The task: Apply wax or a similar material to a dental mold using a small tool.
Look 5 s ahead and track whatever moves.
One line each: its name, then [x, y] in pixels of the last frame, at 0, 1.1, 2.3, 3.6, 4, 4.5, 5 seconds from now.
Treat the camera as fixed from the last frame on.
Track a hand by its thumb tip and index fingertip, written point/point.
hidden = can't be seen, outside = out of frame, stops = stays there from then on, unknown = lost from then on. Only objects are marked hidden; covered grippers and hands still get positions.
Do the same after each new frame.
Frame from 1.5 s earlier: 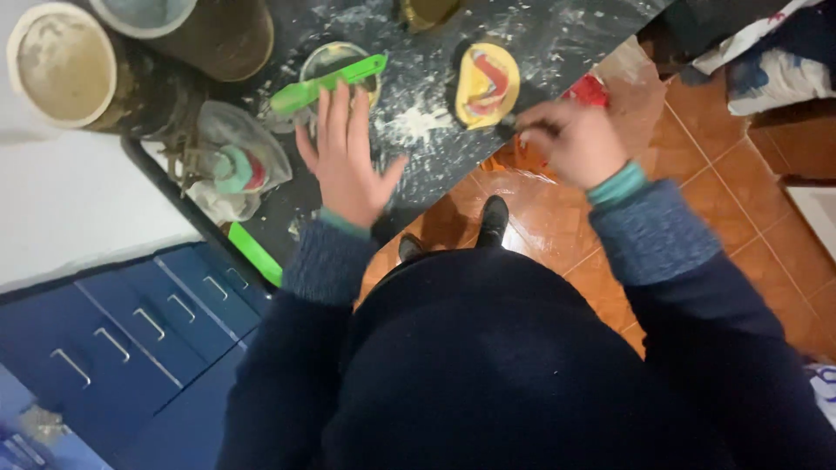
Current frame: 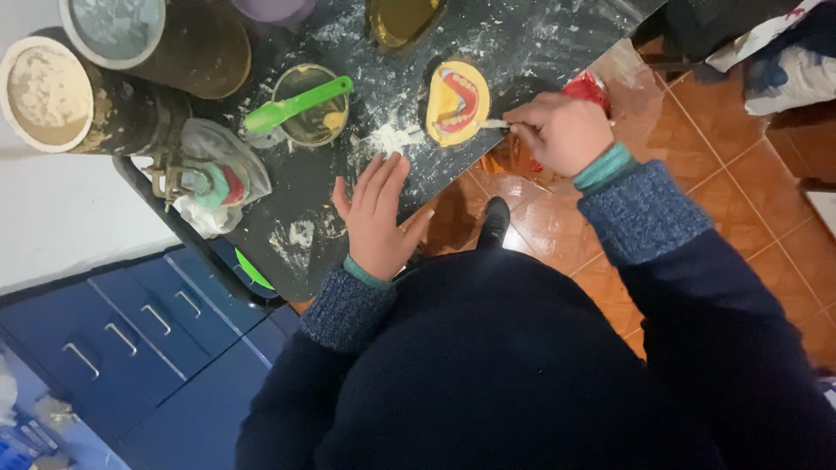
yellow dental mold with pink denture: [457, 103] [492, 103] [471, 91] stops
small metal wax spatula: [512, 124] [549, 95] [506, 145] [503, 83] [508, 135] [530, 117] [531, 78]
left hand: [427, 209]/[403, 161] [484, 162]/[441, 90] [430, 170]/[394, 97] [367, 130]/[287, 46] [417, 183]/[368, 115] [424, 191]/[384, 131] [421, 191]/[383, 134]
right hand: [517, 127]/[514, 116] [558, 99]/[548, 90] [509, 150]/[502, 134] [506, 97]/[503, 82] [511, 140]/[508, 127] [532, 124]/[530, 113] [540, 87]/[534, 76]

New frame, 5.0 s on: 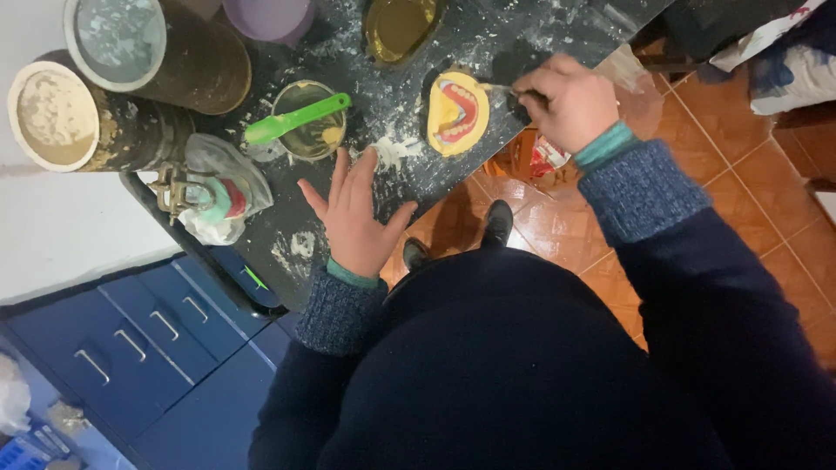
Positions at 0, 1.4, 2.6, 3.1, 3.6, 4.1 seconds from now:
yellow dental mold with pink denture: [457, 112] [457, 112] [477, 110] [485, 115] [502, 112] [469, 107]
small metal wax spatula: [517, 91] [376, 110] [542, 63] [542, 123] [529, 155] [506, 127]
left hand: [410, 205]/[370, 150] [367, 114]/[310, 31] [467, 169]/[419, 101] [472, 153]/[451, 81] [492, 165]/[466, 99] [447, 212]/[427, 154]
right hand: [526, 100]/[520, 89] [395, 122]/[386, 111] [540, 73]/[533, 60] [559, 138]/[540, 116] [529, 162]/[528, 141] [520, 139]/[505, 123]

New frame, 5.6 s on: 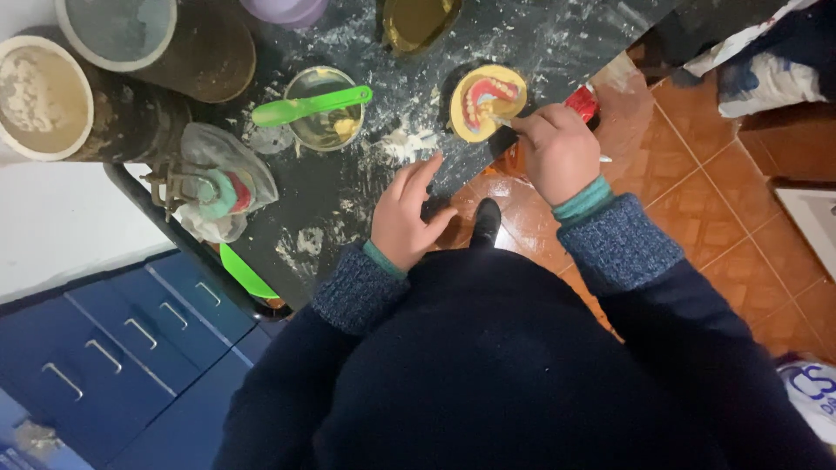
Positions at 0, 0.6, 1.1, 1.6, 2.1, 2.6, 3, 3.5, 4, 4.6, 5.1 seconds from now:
small metal wax spatula: [515, 125] [518, 118] [436, 122] [351, 126] [518, 119] [510, 129] [505, 128] [517, 118] [508, 117] [513, 117] [513, 123]
left hand: [452, 210]/[438, 153] [444, 210]/[430, 156] [337, 155]/[275, 70] [336, 145]/[267, 62] [378, 203]/[334, 136] [432, 237]/[422, 183] [430, 238]/[422, 187] [427, 237]/[421, 190] stops
right hand: [524, 136]/[516, 122] [533, 128]/[528, 113] [358, 118]/[356, 112] [364, 122]/[359, 116] [522, 131]/[519, 116] [520, 143]/[508, 127] [514, 142]/[503, 125] [523, 133]/[515, 119] [524, 128]/[513, 116] stops

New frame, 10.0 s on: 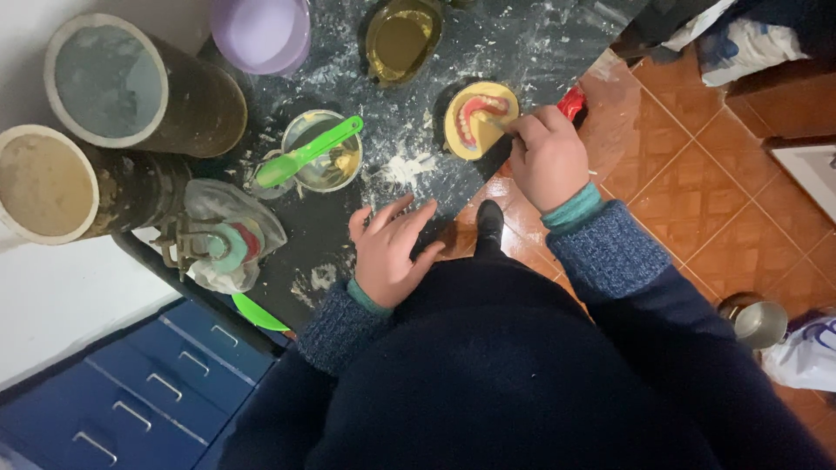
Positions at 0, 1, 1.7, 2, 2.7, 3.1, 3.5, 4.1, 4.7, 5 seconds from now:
left hand: [438, 244]/[432, 202] [442, 245]/[437, 207] [444, 246]/[439, 211] [443, 248]/[438, 214] [446, 252]/[442, 218] [446, 253]/[442, 220] [447, 254]/[443, 221] [448, 255]/[445, 224] [446, 259]/[443, 229] [446, 260]/[442, 231]
right hand: [519, 140]/[511, 128] [525, 149]/[520, 136] [530, 149]/[524, 136] [530, 140]/[521, 128] [525, 137]/[516, 124] [516, 136]/[506, 123] [527, 145]/[517, 131] [537, 143]/[530, 132] [519, 145]/[511, 133] [521, 141]/[510, 129]

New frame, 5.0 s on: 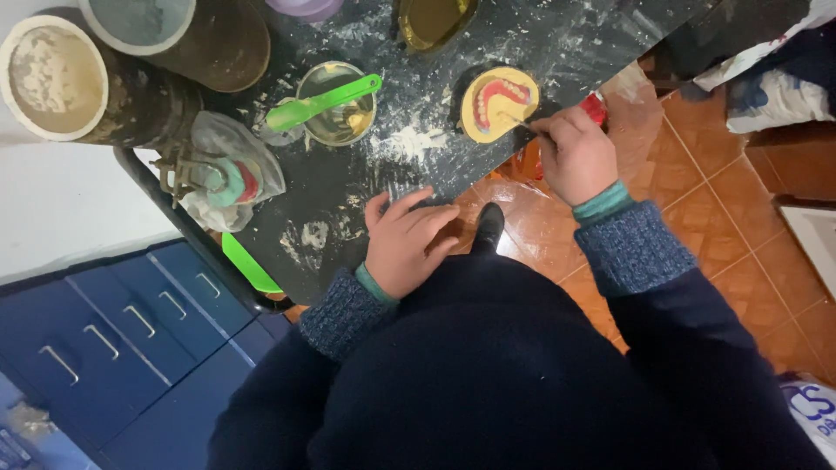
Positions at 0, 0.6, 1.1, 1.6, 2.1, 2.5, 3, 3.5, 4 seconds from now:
yellow dental mold with pink denture: [499, 103] [499, 103] [507, 95] [518, 96] [537, 95] stops
small metal wax spatula: [533, 128] [532, 144] [597, 114] [603, 104] [598, 95] [600, 85] [601, 73] [605, 62] [603, 53]
left hand: [451, 240]/[453, 209] [451, 239]/[455, 208] [502, 159]/[469, 76] [502, 135]/[480, 40] [506, 199]/[491, 159] [509, 204]/[501, 177] [512, 204]/[507, 181] stops
right hand: [544, 136]/[537, 123] [538, 152]/[530, 139] [608, 123]/[592, 114] [611, 110]/[604, 97] [607, 97]/[601, 90] [612, 85]/[608, 80] [618, 68]/[616, 68] [621, 54]/[618, 52] [618, 45]/[613, 42]

